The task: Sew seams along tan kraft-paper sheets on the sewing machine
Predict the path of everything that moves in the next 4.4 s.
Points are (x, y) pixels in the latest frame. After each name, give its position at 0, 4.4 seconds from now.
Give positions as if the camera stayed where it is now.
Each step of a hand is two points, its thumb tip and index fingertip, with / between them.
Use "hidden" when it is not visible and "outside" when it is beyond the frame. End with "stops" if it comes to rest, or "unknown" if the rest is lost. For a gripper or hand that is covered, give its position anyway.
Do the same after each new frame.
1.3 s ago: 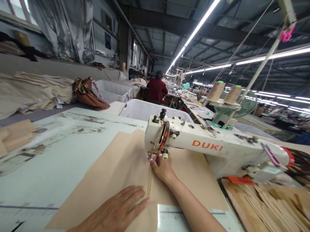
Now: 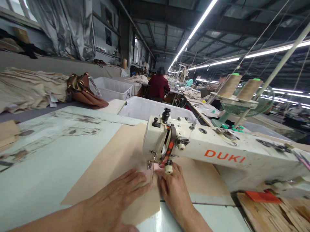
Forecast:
tan kraft-paper sheet with zipper seam: (145, 169) (185, 213)
left hand: outside/(152, 186) (148, 184)/(156, 186)

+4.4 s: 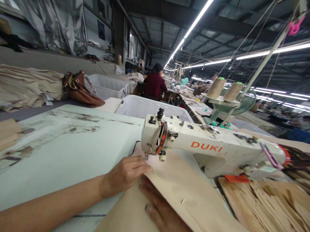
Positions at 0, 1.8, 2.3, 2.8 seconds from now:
tan kraft-paper sheet with zipper seam: (174, 190) (179, 168) (180, 169) (175, 172)
left hand: (145, 170)/(152, 172) (139, 166)/(143, 166) (139, 167)/(143, 169) (136, 185)/(143, 176)

